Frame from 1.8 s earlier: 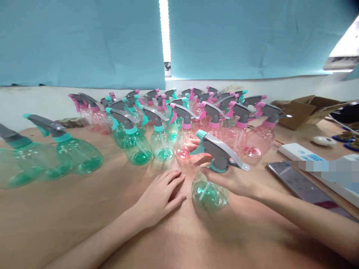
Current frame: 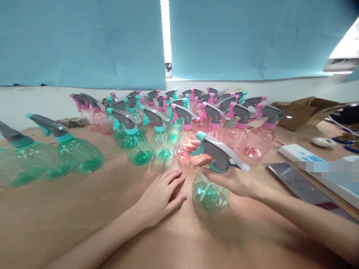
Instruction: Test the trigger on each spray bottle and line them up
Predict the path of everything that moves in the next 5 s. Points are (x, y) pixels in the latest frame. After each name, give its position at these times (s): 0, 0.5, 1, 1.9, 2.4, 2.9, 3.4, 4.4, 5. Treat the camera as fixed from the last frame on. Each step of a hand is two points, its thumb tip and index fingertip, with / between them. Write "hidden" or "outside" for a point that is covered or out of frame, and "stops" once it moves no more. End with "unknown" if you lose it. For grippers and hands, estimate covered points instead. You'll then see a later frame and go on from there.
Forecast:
green spray bottle: (213, 181) (212, 181) (212, 181) (208, 179) (149, 193) (96, 174) (105, 156) (106, 147) (106, 147)
left hand: (185, 195)/(187, 177) (185, 196)/(188, 177) (186, 196)/(188, 177) (188, 207)/(189, 178) (160, 221)/(149, 180) (96, 214)/(90, 189) (82, 253)/(84, 222) (93, 250)/(88, 228) (96, 262)/(92, 232)
right hand: (201, 168)/(187, 150) (199, 171)/(186, 156) (202, 170)/(192, 164) (198, 169)/(183, 154) (107, 198)/(122, 163) (67, 177)/(89, 164) (86, 155)/(98, 140) (104, 146)/(108, 142) (122, 128)/(131, 122)

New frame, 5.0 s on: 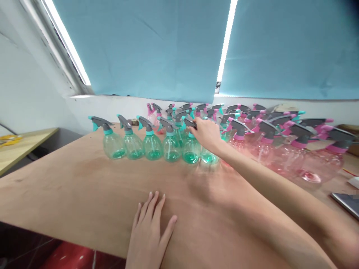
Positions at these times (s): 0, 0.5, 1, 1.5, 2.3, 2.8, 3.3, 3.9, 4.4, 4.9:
green spray bottle: (191, 143) (198, 156) (236, 181) (261, 179) (273, 181) (270, 179) (271, 179) (271, 179) (270, 179) (272, 184)
left hand: (170, 216)/(165, 196) (191, 209)/(180, 188) (261, 219)/(225, 168) (282, 209)/(260, 165) (254, 211)/(245, 176) (241, 196)/(236, 177) (241, 195)/(237, 177) (241, 195)/(239, 178) (240, 195)/(235, 177) (240, 195)/(235, 177)
right hand: (190, 127)/(194, 124) (198, 138)/(202, 140) (249, 165)/(261, 172) (278, 179)/(264, 151) (278, 167)/(290, 168) (275, 170)/(253, 152) (270, 164)/(251, 148) (270, 164)/(252, 143) (272, 165)/(252, 145) (273, 171)/(285, 176)

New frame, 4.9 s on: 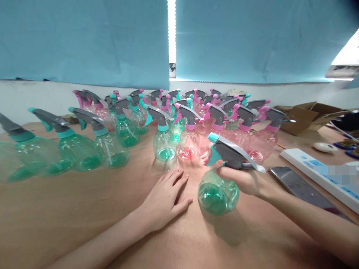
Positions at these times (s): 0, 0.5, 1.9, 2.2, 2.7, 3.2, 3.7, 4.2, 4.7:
right hand: (218, 168)/(228, 174) (212, 164)/(193, 144) (213, 166)/(193, 145) (219, 170)/(207, 165) (215, 175)/(191, 148) (212, 173)/(198, 171) (213, 173)/(209, 179) (213, 173)/(213, 179) (219, 175)/(208, 169)

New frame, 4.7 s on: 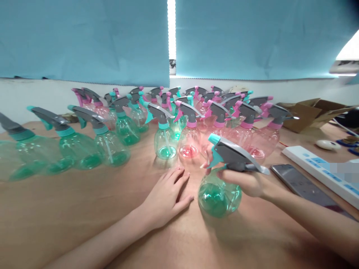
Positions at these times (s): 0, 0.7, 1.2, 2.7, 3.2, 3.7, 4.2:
green spray bottle: (223, 182) (220, 181) (220, 181) (221, 188) (219, 188) (196, 190) (145, 173)
left hand: (193, 198)/(190, 175) (194, 198)/(191, 176) (193, 198)/(190, 176) (193, 196)/(194, 175) (192, 197)/(193, 177) (207, 234)/(196, 175) (148, 207)/(144, 168)
right hand: (221, 173)/(210, 167) (215, 170)/(213, 176) (212, 169)/(204, 175) (218, 180)/(212, 184) (214, 176)/(189, 155) (193, 181)/(188, 159) (124, 178)/(131, 160)

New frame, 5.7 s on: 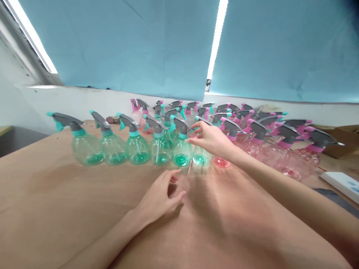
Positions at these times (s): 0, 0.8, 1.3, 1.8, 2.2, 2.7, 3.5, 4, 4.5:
green spray bottle: (201, 148) (203, 145) (209, 151) (239, 177) (256, 189) (250, 187) (264, 179) (261, 177) (261, 176)
left hand: (182, 191)/(181, 173) (166, 219)/(159, 197) unknown
right hand: (188, 140)/(192, 130) (208, 126)/(208, 127) (215, 130)/(216, 132) (257, 158)/(253, 157) (291, 180)/(279, 166) (269, 203)/(240, 157) (269, 167)/(280, 167) (264, 165)/(248, 149) (263, 165)/(254, 155)

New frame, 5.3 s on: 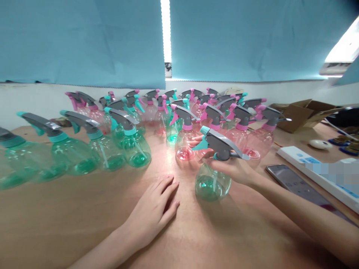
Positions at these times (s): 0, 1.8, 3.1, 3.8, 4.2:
green spray bottle: (215, 170) (216, 174) (220, 177) (216, 195) (216, 196)
left hand: (177, 201)/(179, 184) (171, 250)/(167, 219) stops
right hand: (207, 162)/(195, 150) (208, 163)/(193, 147) (214, 168)/(209, 166) (204, 184)/(176, 156) (204, 184)/(179, 152)

